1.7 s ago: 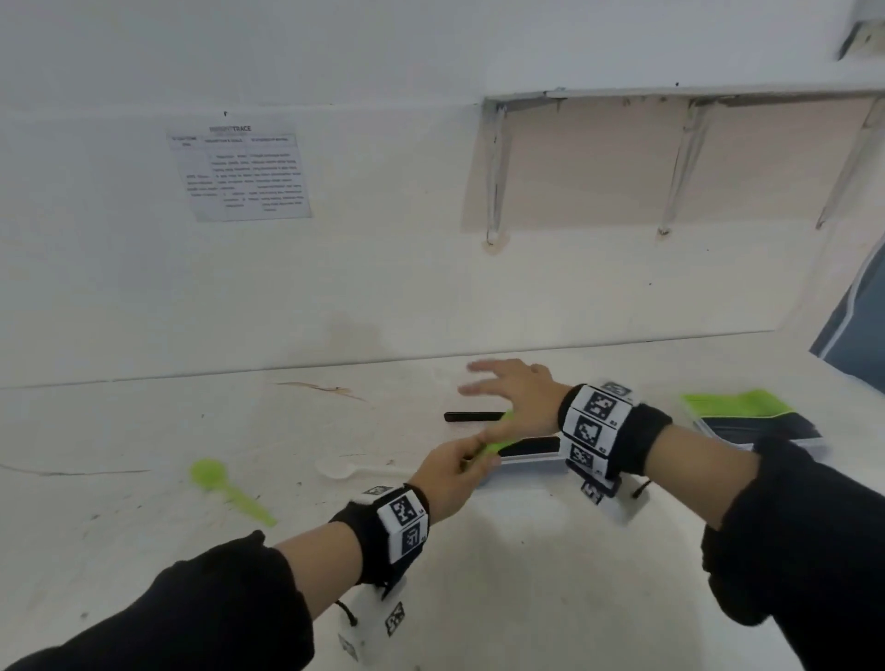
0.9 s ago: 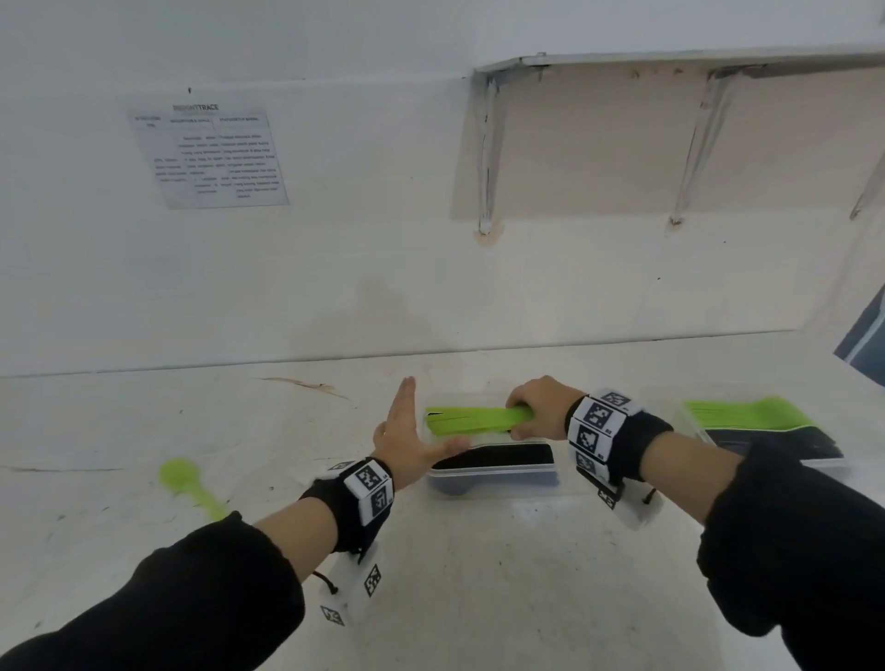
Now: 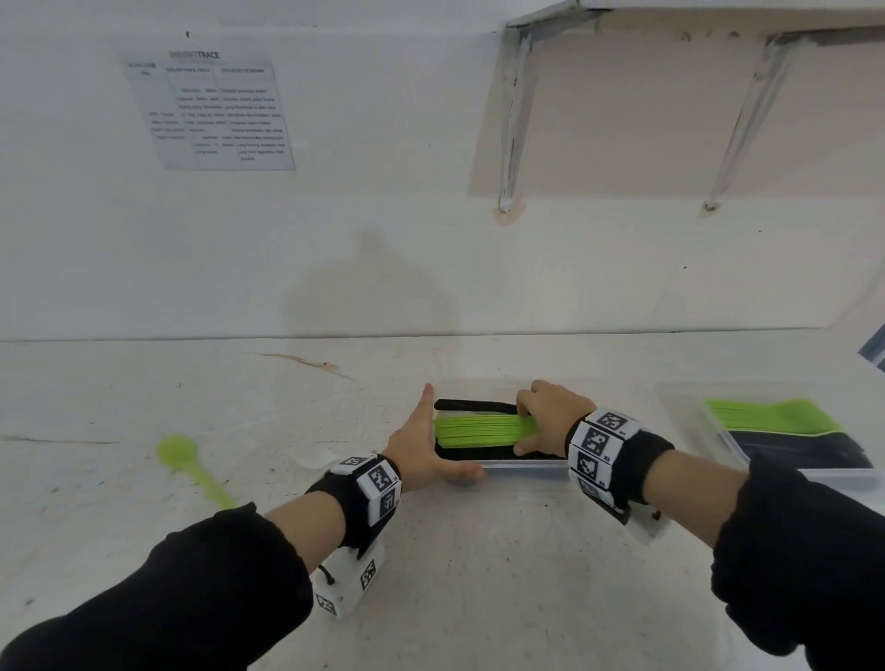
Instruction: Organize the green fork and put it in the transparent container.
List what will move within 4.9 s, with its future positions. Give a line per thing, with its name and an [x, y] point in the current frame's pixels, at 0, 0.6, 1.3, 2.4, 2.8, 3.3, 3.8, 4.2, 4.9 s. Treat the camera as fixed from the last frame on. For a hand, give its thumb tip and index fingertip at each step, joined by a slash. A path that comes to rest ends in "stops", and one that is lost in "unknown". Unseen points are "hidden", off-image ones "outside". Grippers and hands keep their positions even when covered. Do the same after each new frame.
bunch of green plastic forks: [484, 430] [481, 428] [518, 434] stops
green plastic spoon: [194, 469] [194, 469] [194, 469] [250, 405] [434, 460] [671, 524] [689, 483] [720, 459] [786, 472]
white plastic spoon: [329, 457] [329, 457] [329, 457] [315, 419] [435, 438] [625, 470] [693, 448] [745, 431] [785, 469]
left hand: [494, 470]/[425, 382] [481, 470]/[428, 391] [451, 469]/[403, 407] [254, 445]/[249, 451] [442, 460]/[441, 462] [676, 545]/[672, 547] [675, 502]/[676, 494] [709, 484]/[699, 463] [783, 500]/[783, 482]
right hand: [512, 448]/[520, 411] [499, 441]/[514, 405] [443, 395]/[438, 395] [323, 428]/[324, 432] [445, 428]/[447, 412] [660, 502]/[653, 495] [662, 469]/[688, 485] [708, 439]/[722, 465] [773, 459]/[774, 456]

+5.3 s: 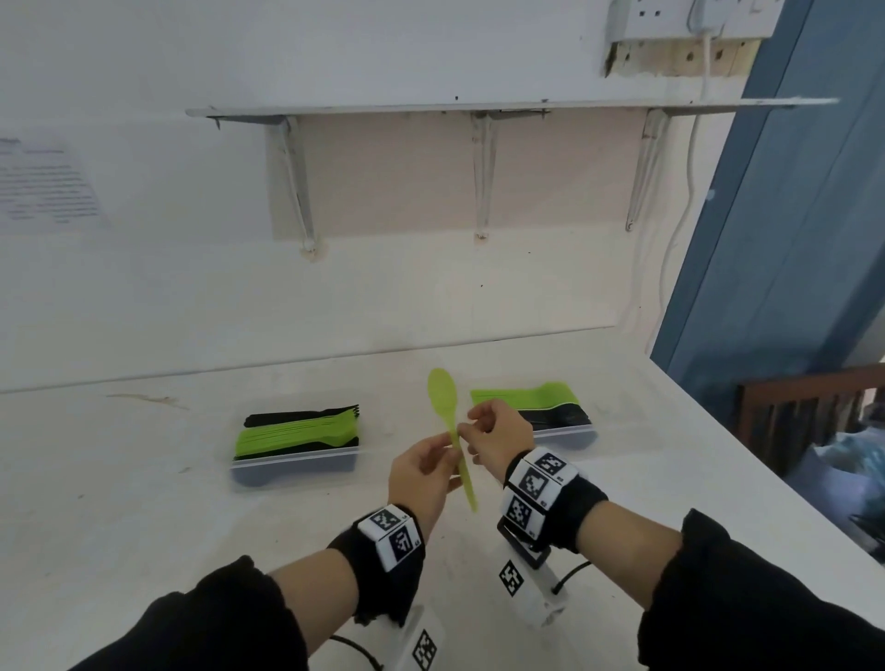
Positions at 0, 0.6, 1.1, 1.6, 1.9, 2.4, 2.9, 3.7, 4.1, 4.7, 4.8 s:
green plastic spoon: [452, 429] [444, 427] [465, 388] [509, 394] [528, 391] hidden hidden hidden hidden hidden hidden
left hand: [453, 451]/[459, 437] [451, 447]/[448, 429] [458, 426]/[468, 419] [502, 409]/[504, 391] [532, 441]/[461, 373] [533, 448]/[466, 377] [529, 445]/[464, 385] [529, 445]/[459, 385] [535, 447]/[456, 389] [512, 458]/[458, 391] [517, 451]/[464, 387]
right hand: [458, 422]/[467, 416] [441, 414]/[440, 415] [466, 389]/[486, 358] [523, 389]/[515, 385] [558, 389]/[550, 392] [564, 415]/[554, 421] [559, 412]/[546, 417] [566, 420]/[550, 422] [566, 419]/[551, 423] [563, 416]/[546, 420] [564, 417]/[544, 424]

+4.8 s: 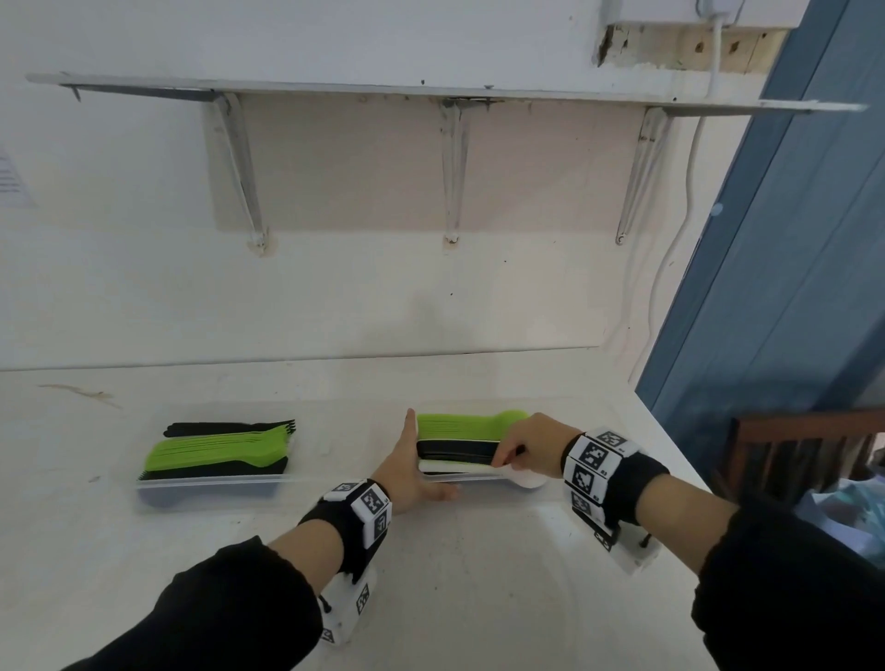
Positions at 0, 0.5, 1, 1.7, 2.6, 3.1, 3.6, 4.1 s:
bunch of green plastic forks: [219, 451] [219, 451] [219, 451] [219, 451] [219, 451] [195, 448] outside outside
white plastic spoon: [488, 470] [488, 468] [473, 464] [535, 451] stops
transparent container of forks: [260, 459] [260, 459] [260, 459] [260, 459] [260, 459] [238, 457] outside outside
left hand: [457, 490]/[412, 409] [457, 489]/[410, 407] [455, 492]/[413, 413] [293, 427]/[295, 399] [132, 464]/[144, 452] [105, 466]/[127, 448] outside outside
right hand: [514, 456]/[493, 461] [503, 450]/[484, 440] [487, 452]/[469, 437] [364, 419]/[363, 389] [362, 459]/[379, 421] [343, 447]/[343, 440] [93, 470]/[112, 457] [48, 507]/[99, 467]

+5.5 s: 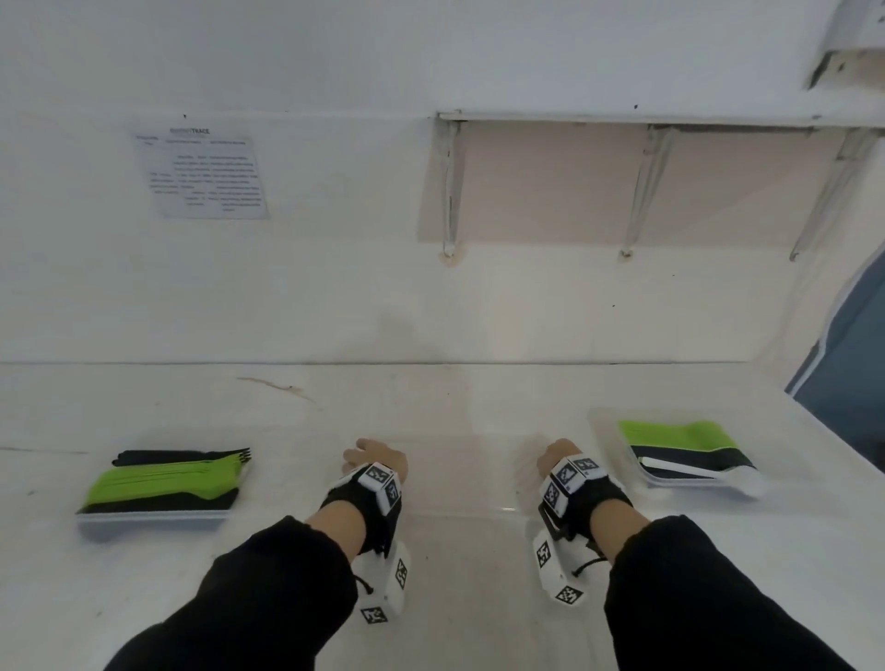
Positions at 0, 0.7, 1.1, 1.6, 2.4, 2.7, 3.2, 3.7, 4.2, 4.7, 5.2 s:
bunch of green plastic forks: [166, 480] [166, 480] [166, 480] [166, 480] [166, 480] [166, 480] [166, 480] [166, 480] [167, 476] [206, 420] [234, 398]
transparent container of forks: [207, 488] [207, 488] [207, 488] [207, 488] [207, 488] [207, 488] [207, 488] [207, 488] [201, 483] [238, 427] [263, 405]
clear plastic lid: [467, 475] [360, 403] [215, 453] [207, 471] [220, 465] [222, 467] [227, 468] [224, 469] [232, 466] [259, 416] [276, 396]
left hand: [380, 453]/[351, 445] [239, 402]/[228, 389] [73, 470]/[68, 446] [68, 482]/[77, 453] [90, 466]/[96, 442] [116, 445]/[120, 416] [118, 442]/[124, 422] [98, 450]/[103, 429] [100, 454]/[102, 451] [140, 398]/[153, 410] [173, 374]/[182, 389]
right hand: [538, 464]/[543, 459] [469, 411]/[463, 405] [340, 457]/[339, 433] [306, 485]/[332, 457] [307, 452]/[335, 430] [297, 438]/[324, 413] [300, 437]/[325, 414] [306, 441]/[339, 427] [311, 446]/[345, 434] [339, 397]/[358, 393] [347, 375]/[365, 372]

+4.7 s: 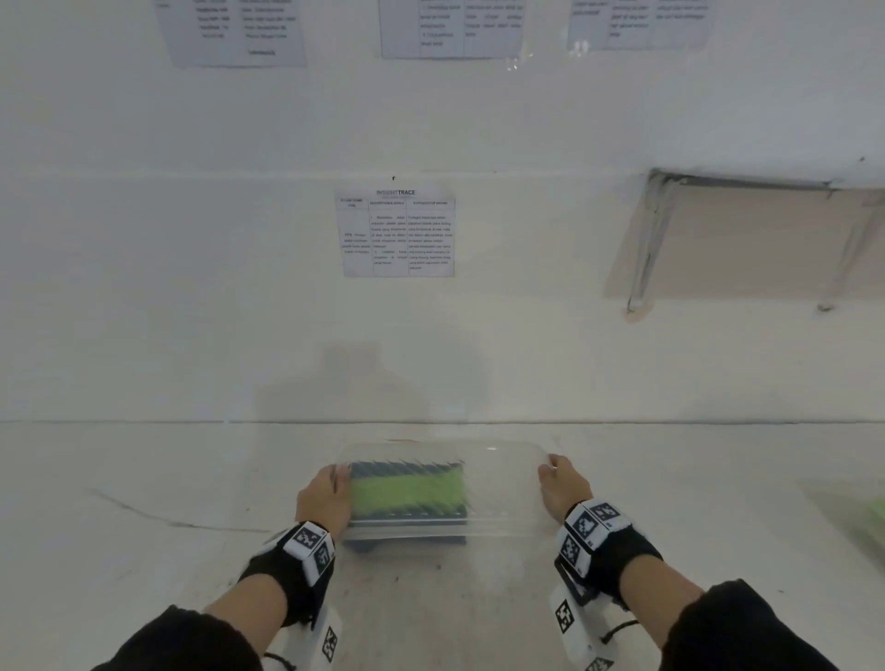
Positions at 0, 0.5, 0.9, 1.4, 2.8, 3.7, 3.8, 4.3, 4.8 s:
bunch of green plastic forks: [407, 493] [411, 460] stops
white plastic spoon: outside outside outside outside outside [793, 571] [781, 574] [796, 586] outside
transparent container of forks: [445, 501] [444, 467] [441, 466] [446, 476] [438, 474] stops
transparent container of spoons: [868, 519] [868, 519] [868, 519] [868, 519] outside [726, 534] [717, 535] [726, 536] [705, 664]
clear plastic lid: [445, 484] [444, 457] [442, 453] [445, 461] [437, 456] stops
left hand: [339, 467]/[342, 479] [351, 437]/[354, 452] [353, 439]/[344, 430] [350, 454]/[343, 457] outside/[846, 514] [648, 529]/[649, 543] [638, 533]/[643, 547] [637, 534]/[644, 545] [593, 652]/[607, 650]
right hand: [547, 467]/[553, 459] [533, 439]/[541, 433] [530, 437]/[537, 427] [531, 449]/[542, 443] outside outside/[881, 533] outside/[872, 537] outside outside

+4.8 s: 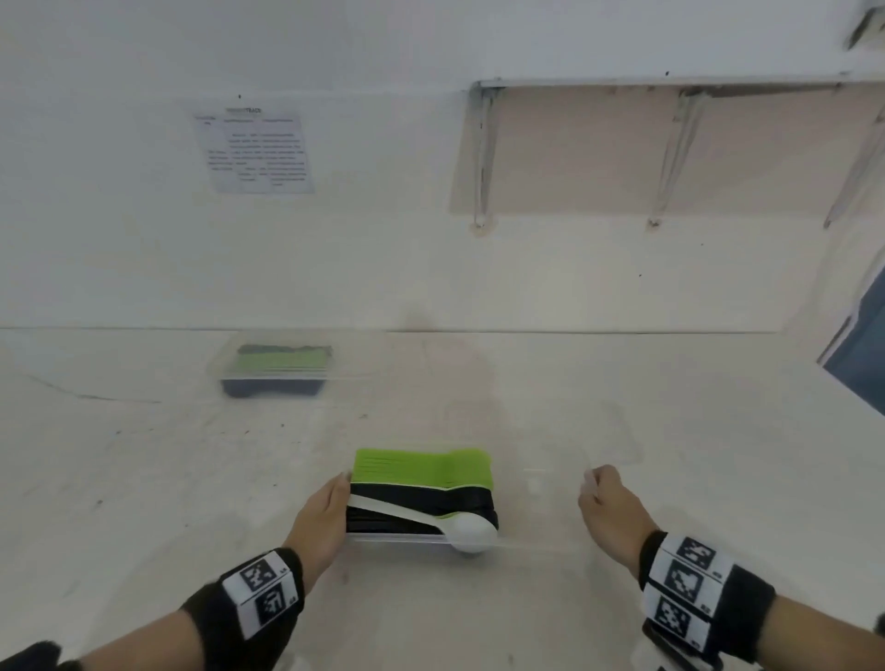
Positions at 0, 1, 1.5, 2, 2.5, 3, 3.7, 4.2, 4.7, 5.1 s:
white plastic spoon: [431, 520] [414, 587] stops
transparent container of spoons: [467, 498] [456, 531] [461, 537] stops
clear plastic lid: [505, 429] [505, 429] [505, 429] [505, 429] [511, 419] [480, 397] [459, 523] [449, 575] stops
left hand: [344, 471]/[369, 476] [321, 522]/[333, 522] [321, 428]/[324, 432] [399, 396]/[400, 405] [427, 417]/[426, 421] [394, 381]/[394, 383] [320, 497]/[324, 477] [321, 521]/[317, 502] [335, 523]/[315, 509] [341, 522]/[323, 520]
right hand: [582, 488]/[585, 488] [587, 543]/[589, 518] [631, 444]/[622, 466] [635, 402]/[634, 412] [624, 417]/[628, 413] [600, 403]/[590, 395] [585, 504]/[585, 481] [584, 538]/[591, 501] [594, 522]/[594, 491] [594, 510]/[596, 491]

